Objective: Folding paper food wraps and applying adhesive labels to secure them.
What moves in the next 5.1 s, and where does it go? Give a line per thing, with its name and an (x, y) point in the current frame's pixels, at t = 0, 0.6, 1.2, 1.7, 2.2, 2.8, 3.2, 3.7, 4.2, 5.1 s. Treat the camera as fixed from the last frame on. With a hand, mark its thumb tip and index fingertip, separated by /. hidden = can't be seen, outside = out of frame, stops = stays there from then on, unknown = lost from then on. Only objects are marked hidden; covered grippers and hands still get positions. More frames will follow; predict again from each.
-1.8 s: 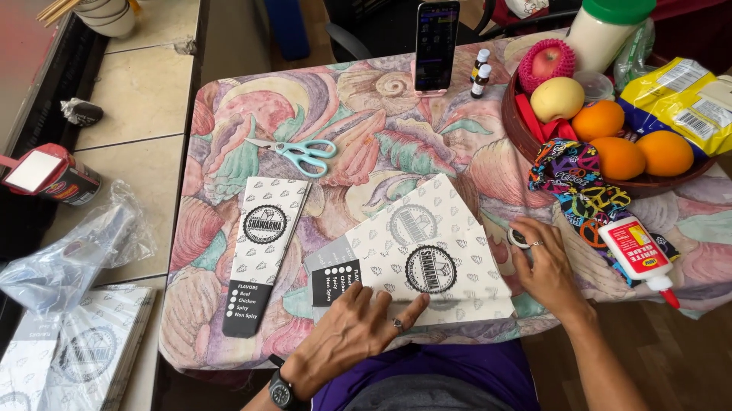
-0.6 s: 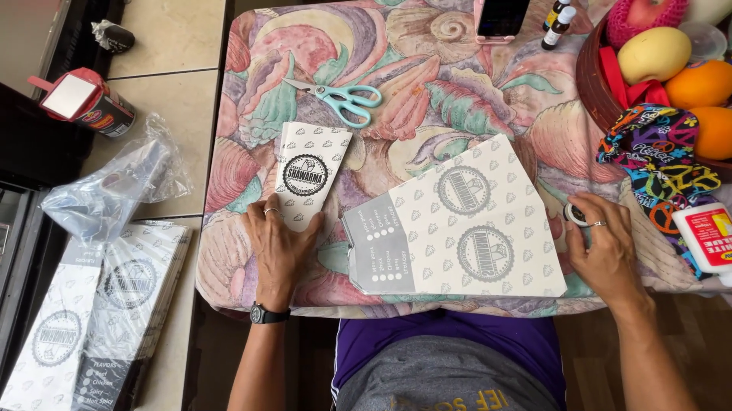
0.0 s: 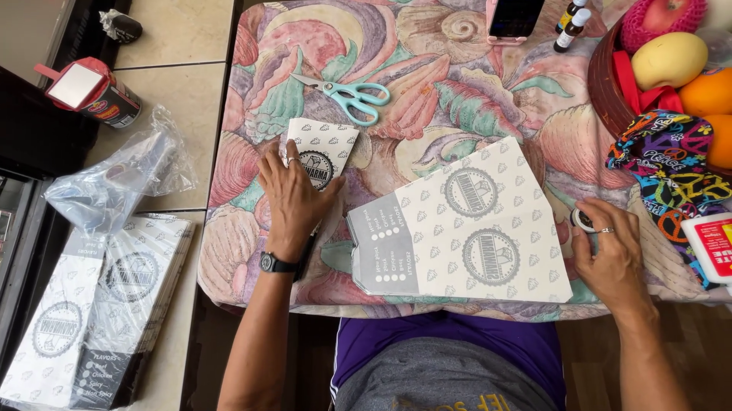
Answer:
left hand: (343, 178)/(284, 140) (348, 160)/(292, 145) (352, 161)/(291, 133) (335, 169)/(294, 143) (391, 299)/(367, 241) (395, 297)/(374, 259) (397, 296)/(373, 258) (397, 295)/(376, 261) (397, 296)/(376, 261) (411, 299)/(373, 263)
right hand: (579, 226)/(580, 203) (581, 225)/(581, 204) (581, 229)/(584, 201) (541, 315)/(565, 244) (552, 304)/(569, 267) (540, 301)/(561, 266) (544, 301)/(561, 275) (481, 303)/(491, 282) (475, 293)/(481, 280) (470, 275)/(479, 284)

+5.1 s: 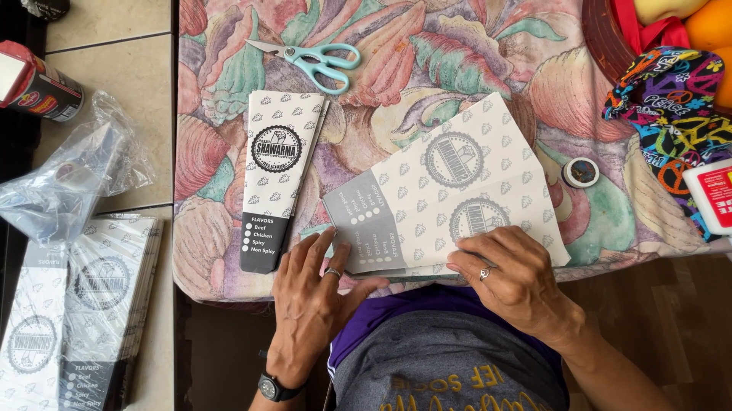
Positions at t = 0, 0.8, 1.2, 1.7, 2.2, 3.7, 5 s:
left hand: (390, 280)/(345, 247) (360, 271)/(355, 255) (359, 270)/(357, 266) (361, 275)/(355, 267) (360, 277)/(357, 267) (361, 273)/(354, 261) (355, 262)/(351, 266)
right hand: (450, 250)/(459, 259) (416, 271)/(421, 264) (420, 271)/(423, 262) (412, 272)/(418, 263) (413, 270)/(416, 264) (417, 256)/(419, 265) (411, 255)/(421, 259)

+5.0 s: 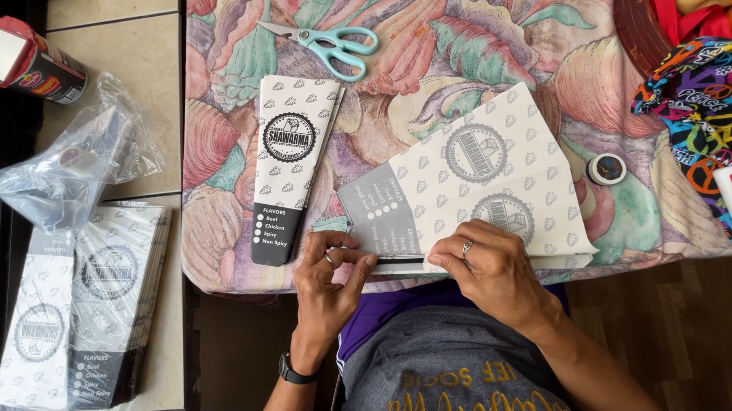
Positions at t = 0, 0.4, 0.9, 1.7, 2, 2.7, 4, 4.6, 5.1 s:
left hand: (370, 256)/(366, 260) (372, 253)/(366, 260) (369, 256)/(366, 255) (372, 254)/(369, 255) (366, 254)/(385, 255) (388, 286)/(438, 259) (391, 280)/(470, 255) (392, 272)/(477, 256) (385, 280)/(475, 256)
right hand: (430, 251)/(439, 255) (431, 249)/(436, 252) (434, 249)/(442, 262) (431, 252)/(434, 258) (433, 253)/(435, 258) (470, 252)/(480, 254) (528, 250)/(539, 249) (533, 248)/(551, 239) (604, 219)/(606, 209)

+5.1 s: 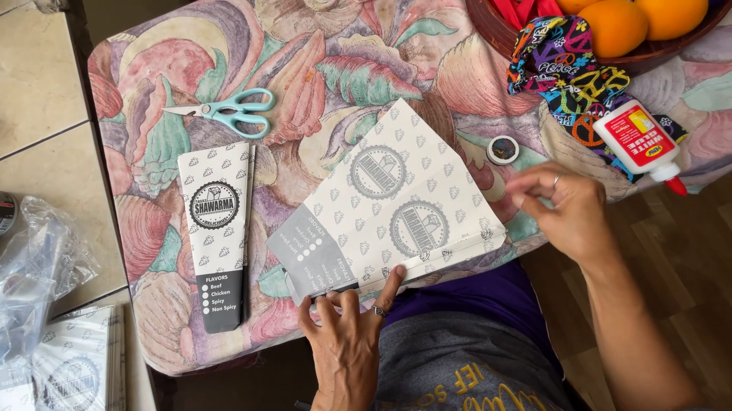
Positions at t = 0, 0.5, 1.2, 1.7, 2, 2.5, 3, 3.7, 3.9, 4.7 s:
shawarma paper wrap sheet: (384, 208) (382, 205) (380, 210) (372, 206) (372, 214) (373, 214) (370, 213) (372, 215) (378, 210) (371, 213)
small round black and white jar: (502, 150) (427, 257) (488, 235) (462, 238) (409, 268) (358, 287) (337, 290) (321, 290) (258, 303) (255, 293)
left hand: (331, 313)/(399, 269) (341, 304)/(398, 266) (340, 313)/(400, 266) (362, 308)/(392, 263) (341, 306)/(348, 282) (355, 299)/(349, 287) (370, 292)/(345, 284) (333, 302)/(338, 295) (275, 301)/(266, 301) (349, 307)/(351, 292)
right hand: (514, 197)/(510, 189) (429, 279)/(427, 260) (484, 248)/(484, 233) (456, 246)/(458, 235) (409, 288)/(404, 268) (358, 310)/(345, 264) (390, 282)/(386, 270) (393, 280)/(389, 271) (390, 282)/(389, 270) (390, 259)/(383, 272)

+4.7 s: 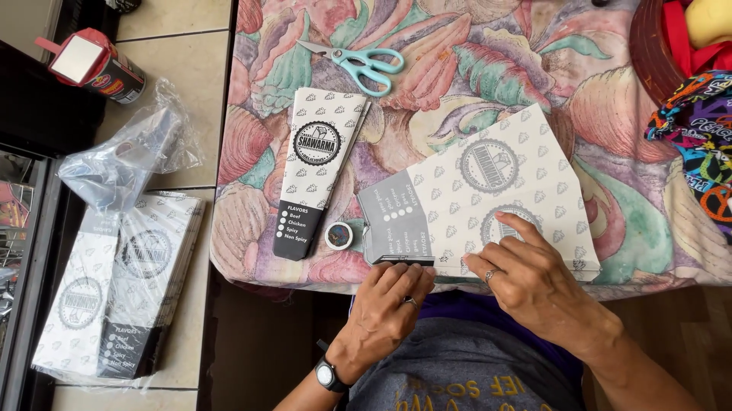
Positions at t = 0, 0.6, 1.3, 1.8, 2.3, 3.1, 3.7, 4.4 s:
shawarma paper wrap sheet: (480, 201) (482, 201) (479, 201) (482, 200) (491, 176) (638, 98) (493, 190) (492, 199)
left hand: (420, 282)/(431, 268) (411, 298)/(429, 273) (410, 262)/(409, 275) (446, 287)/(442, 269) (446, 282)/(443, 269) (444, 281)/(442, 268) (452, 271)/(449, 241) (471, 279)/(448, 238)
right hand: (485, 250)/(472, 260) (479, 260)/(463, 254) (472, 261)/(468, 265) (471, 257)/(470, 256) (512, 235)/(508, 240) (624, 191)/(625, 195) (489, 244)/(467, 243) (480, 134)/(483, 131)

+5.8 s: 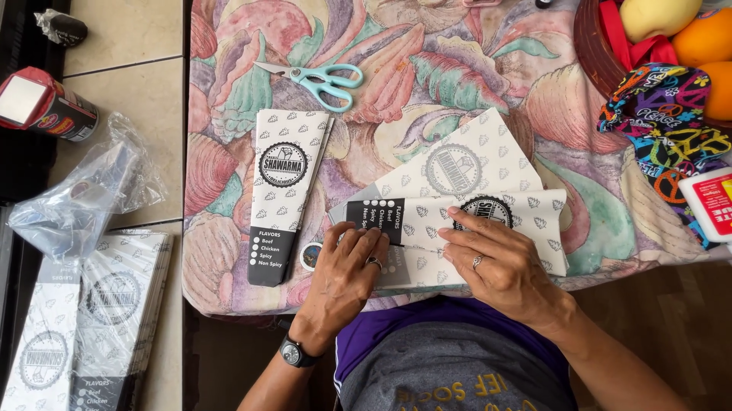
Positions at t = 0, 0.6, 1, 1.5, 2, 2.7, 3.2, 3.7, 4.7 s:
shawarma paper wrap sheet: (457, 225) (459, 227) (459, 226) (458, 227) (452, 228) (447, 231) (443, 231) (444, 227) (471, 233)
small round black and white jar: (311, 257) (311, 257) (311, 257) (311, 257) (311, 257) (311, 257) (311, 257) (311, 257) (336, 244)
left hand: (377, 247)/(384, 241) (368, 249)/(384, 234) (364, 243)/(386, 235) (383, 247)/(401, 234) (387, 249)/(391, 251) (395, 249)/(395, 250) (396, 266)/(419, 251) (436, 291)/(458, 249) (432, 299)/(459, 271)
right hand: (445, 248)/(445, 252) (523, 260)/(518, 257) (525, 260)/(521, 255) (523, 255)/(522, 253) (524, 251)/(522, 251) (532, 267)/(528, 264) (522, 264)/(510, 258) (504, 289)/(505, 259) (346, 268)/(332, 251)

